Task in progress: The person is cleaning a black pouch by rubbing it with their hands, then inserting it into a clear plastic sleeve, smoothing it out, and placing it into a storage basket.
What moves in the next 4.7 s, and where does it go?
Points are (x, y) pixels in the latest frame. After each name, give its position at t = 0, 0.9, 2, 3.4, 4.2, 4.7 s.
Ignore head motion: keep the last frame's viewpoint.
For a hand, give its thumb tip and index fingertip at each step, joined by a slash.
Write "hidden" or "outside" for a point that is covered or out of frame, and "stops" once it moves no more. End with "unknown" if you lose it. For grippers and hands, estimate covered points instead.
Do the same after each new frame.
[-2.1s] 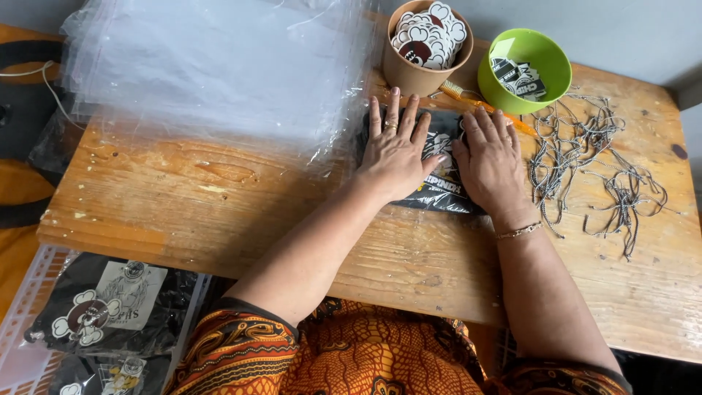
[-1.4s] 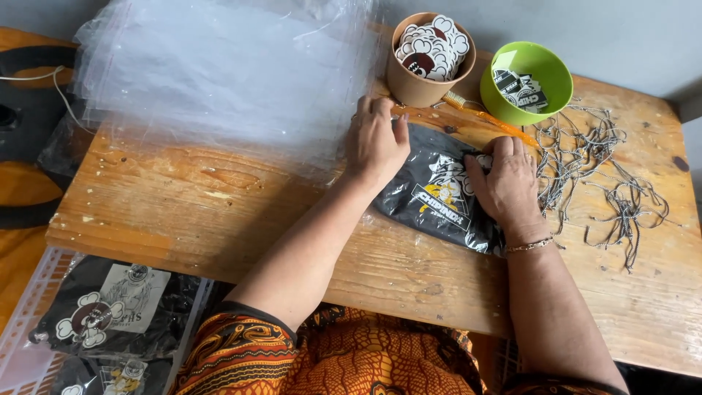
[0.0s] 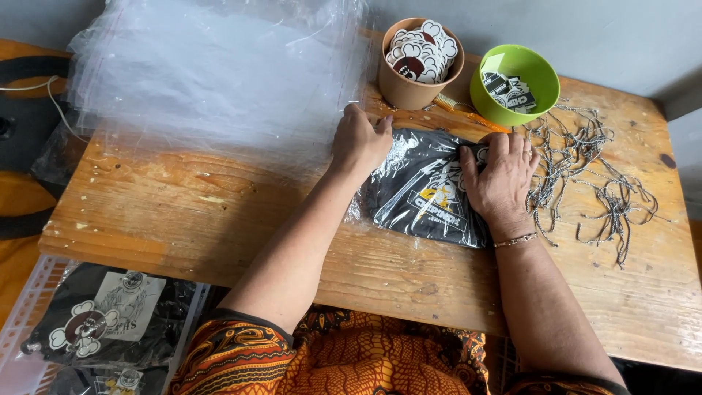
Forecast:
left hand: (388, 121)/(372, 120) (374, 111)/(372, 102) (427, 171)/(436, 141) (434, 168)/(431, 138) stops
right hand: (463, 152)/(487, 144) (452, 161)/(484, 146) (428, 167)/(447, 138) (436, 161)/(463, 125) (420, 171)/(438, 141) (439, 162)/(453, 135)

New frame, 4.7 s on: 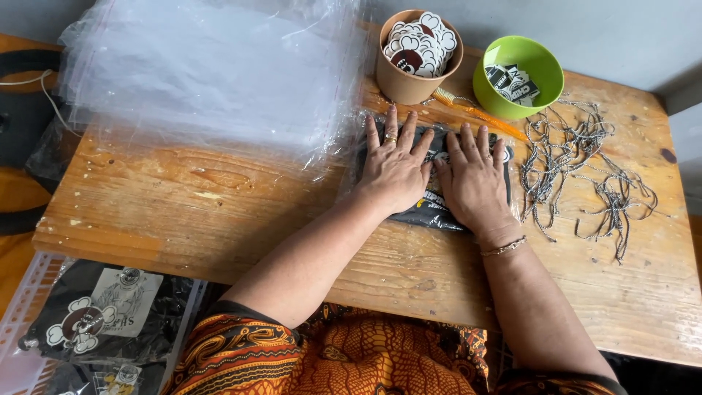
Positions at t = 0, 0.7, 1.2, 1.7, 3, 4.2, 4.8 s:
green plastic bowl of labels: (518, 77) (518, 77) (489, 90) stops
left hand: (431, 163)/(428, 133) (430, 163)/(427, 132) (430, 162)/(429, 133) (416, 162)/(427, 134) (426, 162)/(428, 131) (484, 184)/(464, 145) (434, 163)/(408, 124)
right hand: (436, 157)/(450, 129) (489, 119)/(510, 86) (485, 122)/(488, 113) (421, 168)/(431, 139) (454, 173)/(484, 140) (455, 185)/(471, 142) (440, 180)/(474, 141)

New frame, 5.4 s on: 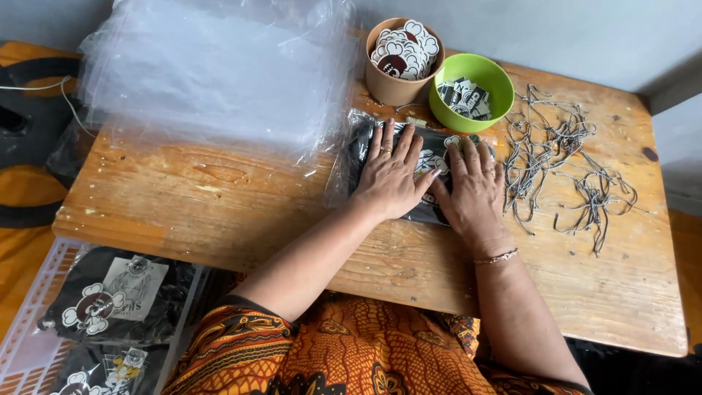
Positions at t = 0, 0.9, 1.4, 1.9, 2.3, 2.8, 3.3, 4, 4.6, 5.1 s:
black printed pouch in clear plastic sleeve: (417, 172) (419, 180) (415, 183) (415, 180) (411, 183) (411, 183) (412, 182) (423, 220) (414, 222) (399, 203)
left hand: (438, 171)/(417, 140) (430, 162)/(419, 135) (423, 154)/(427, 127) (436, 174)/(423, 148) (383, 142)/(380, 119) (419, 174)/(415, 143) (422, 178)/(415, 142) (420, 172)/(396, 183) (436, 178)/(424, 148) (419, 182)/(406, 131)
right hand: (431, 175)/(452, 143) (427, 179)/(437, 148) (441, 170)/(463, 139) (447, 166)/(472, 140) (446, 171)/(461, 145) (408, 183)/(424, 148) (405, 180)/(431, 140) (444, 175)/(455, 152) (448, 166)/(460, 146) (428, 170)/(440, 138)

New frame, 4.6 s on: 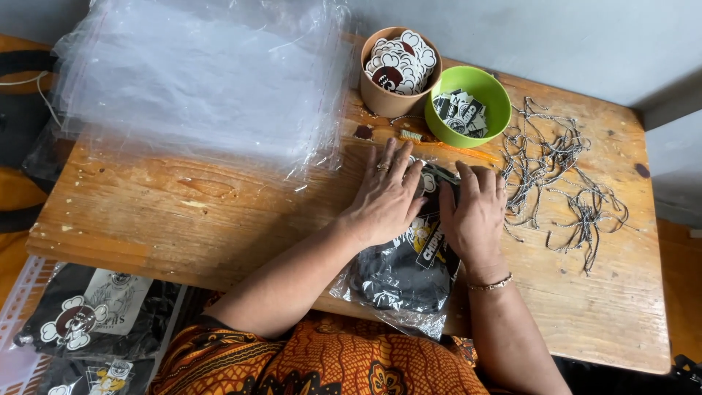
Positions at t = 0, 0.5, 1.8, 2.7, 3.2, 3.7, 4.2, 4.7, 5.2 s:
black printed pouch in clear plastic sleeve: (406, 241) (391, 223) (387, 217) (390, 206) (389, 203) (388, 209) (390, 202) (397, 200) (399, 199)
left hand: (429, 200)/(417, 167) (411, 202)/(399, 149) (407, 173)/(400, 148) (402, 178)/(405, 141) (405, 179)/(406, 140) (406, 172)/(406, 137) (406, 195)/(385, 163) (388, 209)/(347, 163) (372, 234)/(343, 190)
right hand: (442, 185)/(454, 164) (421, 189)/(434, 157) (388, 205)/(417, 166) (388, 206)/(412, 169) (363, 255)/(385, 208) (351, 289)/(340, 251) (427, 240)/(457, 208) (415, 220)/(434, 191) (424, 287)/(448, 214)

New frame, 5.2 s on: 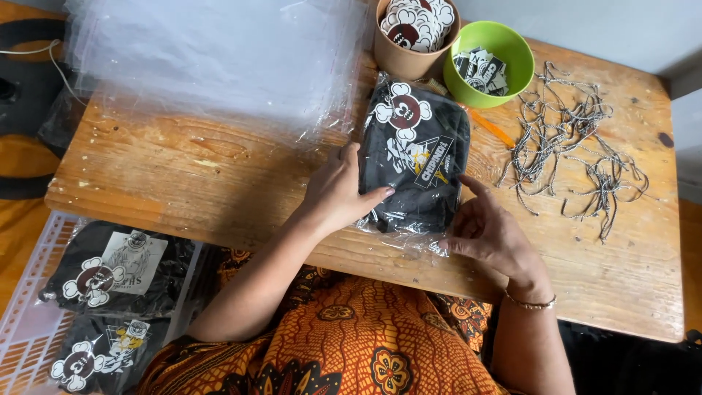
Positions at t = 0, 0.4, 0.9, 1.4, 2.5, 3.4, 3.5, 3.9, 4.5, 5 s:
black printed pouch in clear plastic sleeve: (414, 159) (416, 161) (414, 160) (416, 158) (425, 169) (427, 167) (434, 171) (444, 176) (423, 182) (422, 185)
left hand: (386, 193)/(357, 149) (399, 199)/(377, 142) (396, 205)/(385, 158) (421, 188)/(411, 150) (422, 108)/(408, 111) (400, 114)/(406, 111) (397, 110)/(404, 110) (408, 130)/(398, 124) (429, 156)/(418, 122) (435, 153)/(438, 107)
right hand: (436, 248)/(462, 177) (436, 253)/(456, 179) (441, 244)/(444, 193) (442, 211)/(468, 168) (464, 168)/(474, 145) (464, 159)/(472, 130) (468, 161)/(474, 132) (457, 144)/(448, 126) (422, 151)/(424, 121) (420, 156)/(424, 139)

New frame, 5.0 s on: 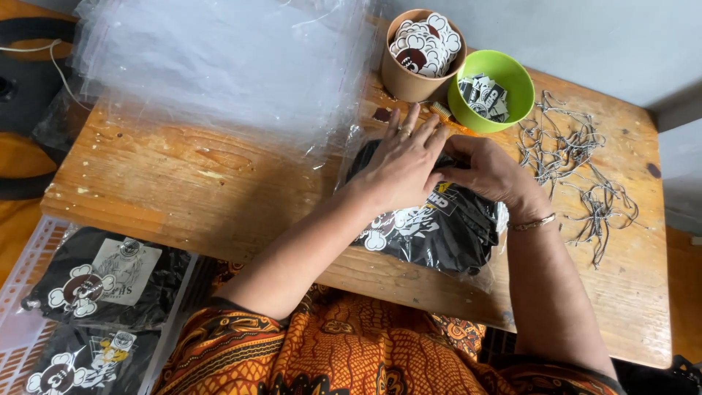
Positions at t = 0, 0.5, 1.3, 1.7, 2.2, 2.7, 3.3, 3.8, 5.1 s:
black printed pouch in clear plastic sleeve: (426, 206) (425, 206) (425, 198) (427, 195) (426, 191) (427, 191) (425, 189) (426, 191) (430, 181)
left hand: (440, 176)/(443, 132) (432, 156)/(416, 151) (421, 150)/(404, 144) (422, 146)/(406, 141) (410, 142)/(402, 137) (408, 135)/(402, 138) (387, 130)/(383, 134) (384, 131)/(382, 134) (427, 141)/(426, 127)
right hand: (425, 178)/(428, 162) (486, 180)/(481, 173) (496, 166)/(501, 151) (512, 157)/(507, 161) (515, 164)/(513, 152) (500, 145)/(504, 160) (495, 157)/(496, 162) (499, 166)/(502, 172) (491, 154)/(517, 137)

